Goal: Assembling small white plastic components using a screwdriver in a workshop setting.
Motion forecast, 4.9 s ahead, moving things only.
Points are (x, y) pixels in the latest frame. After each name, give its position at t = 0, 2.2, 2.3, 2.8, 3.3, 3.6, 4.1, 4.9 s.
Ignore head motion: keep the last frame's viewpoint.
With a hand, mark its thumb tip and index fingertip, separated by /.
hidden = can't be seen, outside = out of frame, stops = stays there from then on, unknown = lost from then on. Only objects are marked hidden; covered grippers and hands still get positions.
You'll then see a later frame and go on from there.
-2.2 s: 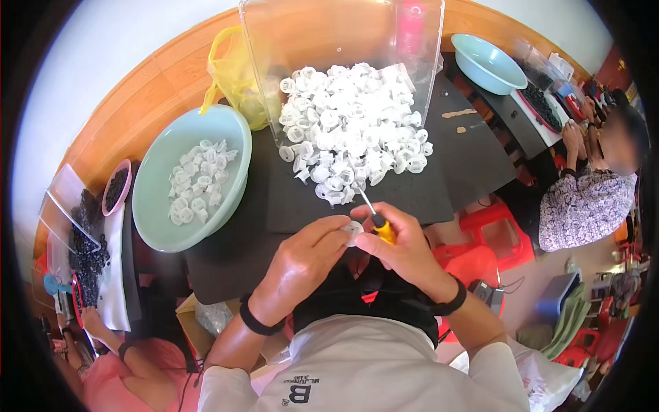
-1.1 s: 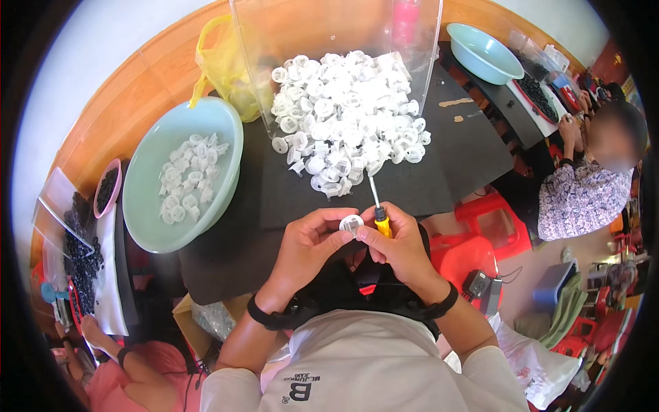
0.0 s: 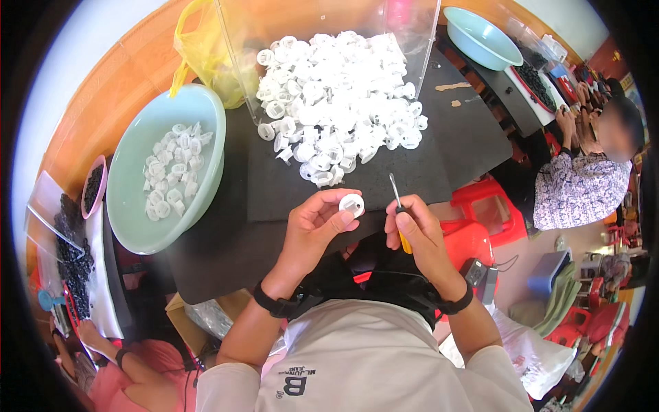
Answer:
yellow-handled screwdriver: (401, 213) (397, 234) stops
right hand: (400, 213)/(389, 213) (391, 243)/(383, 217) stops

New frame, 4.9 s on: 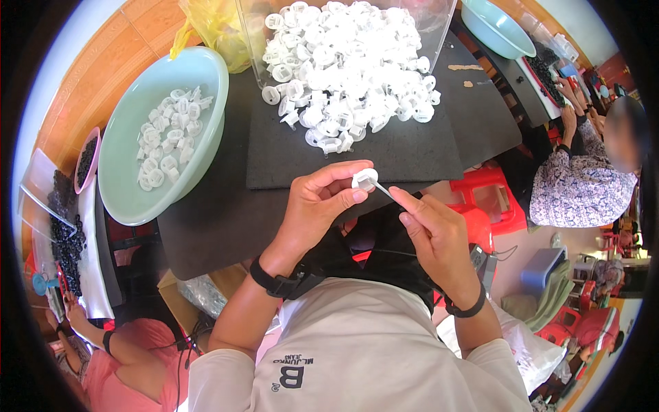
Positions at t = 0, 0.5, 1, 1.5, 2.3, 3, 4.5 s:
yellow-handled screwdriver: (405, 208) (421, 199) (414, 205) (414, 205) (421, 177) (392, 166) (397, 211)
small round white plastic part: (364, 180) (364, 182) (367, 183) (369, 185) (376, 193) (367, 179) (363, 181)
left hand: (364, 193)/(367, 165) (365, 197)/(371, 173) (366, 196)/(370, 170) (365, 197)/(372, 168) (366, 202)/(378, 181) (364, 191)/(369, 167) (360, 193)/(364, 166)
right hand: (406, 217)/(397, 190) (423, 207)/(409, 184) (415, 216)/(404, 188) (417, 218)/(405, 191) (413, 195)/(405, 160) (379, 182)/(376, 157) (402, 226)/(389, 197)

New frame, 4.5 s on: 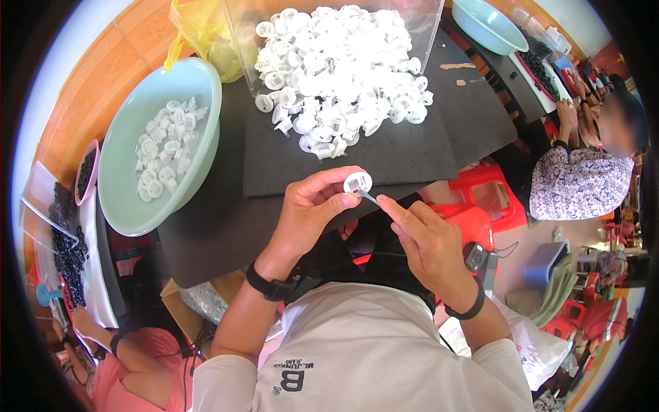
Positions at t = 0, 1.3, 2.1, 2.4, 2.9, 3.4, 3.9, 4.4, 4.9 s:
left hand: (355, 197)/(358, 170) (358, 204)/(360, 175) (357, 203)/(360, 174) (359, 206)/(365, 181) (356, 203)/(358, 175) (356, 202)/(362, 181) (351, 194)/(351, 170) (350, 197)/(351, 174) unknown

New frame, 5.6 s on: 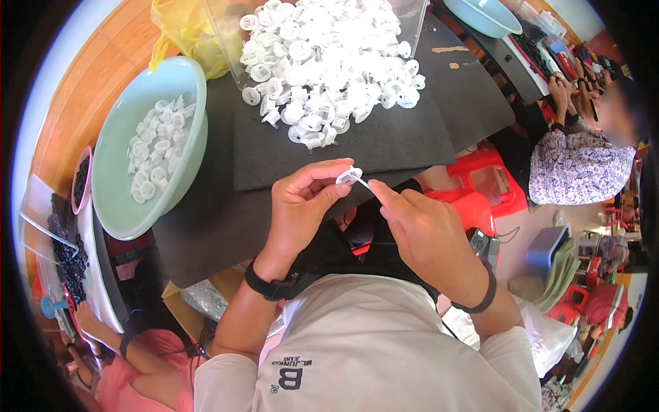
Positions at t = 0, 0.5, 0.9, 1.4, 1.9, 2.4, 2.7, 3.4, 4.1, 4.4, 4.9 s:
yellow-handled screwdriver: (383, 201) (381, 202) (381, 199) (378, 195) (382, 197) (375, 196) (393, 200) (357, 195) (407, 185) (424, 186) (405, 194)
small round white plastic part: (349, 176) (343, 173) (344, 176) (351, 179) (337, 169) (344, 172) (340, 167) (347, 175) hidden hidden hidden
small round white plastic part: (313, 139) (313, 139) (313, 139) (313, 139) (313, 139) (313, 139) (313, 139) (313, 139) (314, 143) (303, 138) (384, 201)
left hand: (345, 190)/(347, 167) (342, 186)/(341, 163) (341, 188)/(341, 166) (345, 189)/(349, 171) (337, 178)/(335, 156) (341, 185)/(340, 164) (340, 182)/(338, 159) (341, 187)/(345, 169) (301, 158)/(304, 131) (300, 151)/(304, 136) (375, 210)/(383, 205)
right hand: (394, 215)/(379, 185) (391, 214)/(378, 183) (394, 216)/(379, 186) (402, 211)/(384, 184) (389, 210)/(381, 185) (383, 208)/(377, 184) (391, 214)/(381, 186) (381, 225)/(366, 188) (403, 194)/(400, 165) (414, 198)/(413, 167) (392, 206)/(378, 182)

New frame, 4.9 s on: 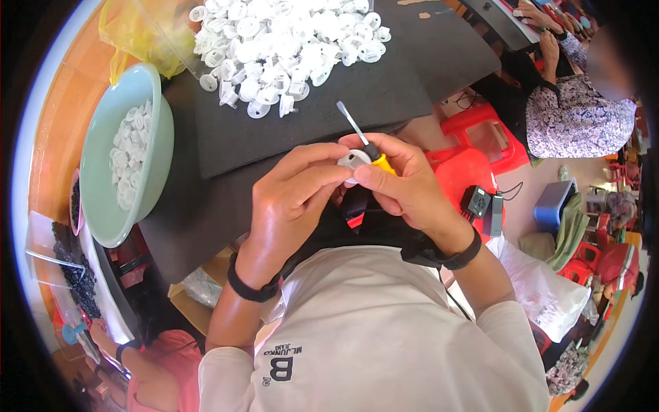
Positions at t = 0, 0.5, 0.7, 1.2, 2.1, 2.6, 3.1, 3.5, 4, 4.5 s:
yellow-handled screwdriver: (374, 153) (371, 163) (363, 177) (422, 202) (413, 239) (454, 186) (429, 136) (410, 90) (382, 73) (386, 55)
small round white plastic part: (354, 165) (349, 175) (342, 188) (45, 221) (57, 289) (295, 239) (316, 259) (344, 104) (356, 98) (359, 79)
left hand: (342, 176)/(348, 169) (344, 198)/(347, 163) (334, 200)/(339, 174) (42, 237)/(39, 202) (53, 293)/(48, 276) (286, 249)/(292, 236) (308, 259)/(313, 245) (335, 104)/(339, 89) (329, 92)/(348, 80) (254, 67)/(339, 57)
right hand: (358, 169)/(344, 145) (356, 193)/(350, 141) (353, 213)/(342, 155) (413, 209)/(416, 205) (413, 253)/(393, 239) (431, 203)/(422, 178) (441, 118)/(402, 118) (394, 93)/(377, 82) (361, 86)/(357, 81) (361, 67)/(365, 66)

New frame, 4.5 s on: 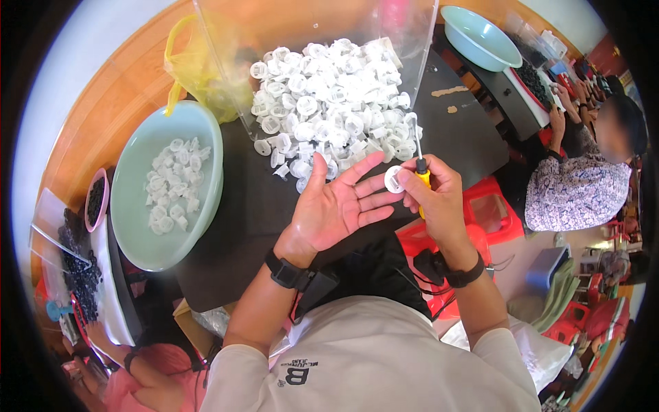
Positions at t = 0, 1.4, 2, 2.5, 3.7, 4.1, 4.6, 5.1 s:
yellow-handled screwdriver: (421, 167) (434, 181) (418, 171) (410, 170) (406, 196) stops
small round white plastic part: (395, 179) (389, 196) (388, 184) (378, 179) (367, 169) stops
left hand: (315, 152)/(383, 158) (386, 188)/(391, 180) (384, 190)/(389, 170) (374, 185)/(378, 167) (365, 178)/(364, 154) (366, 181)/(364, 156) stops
right hand: (400, 174)/(403, 172) (412, 188)/(415, 173) (397, 180)/(399, 165) (389, 179)/(392, 164) (401, 205)/(396, 172) (399, 207)/(391, 174) stops

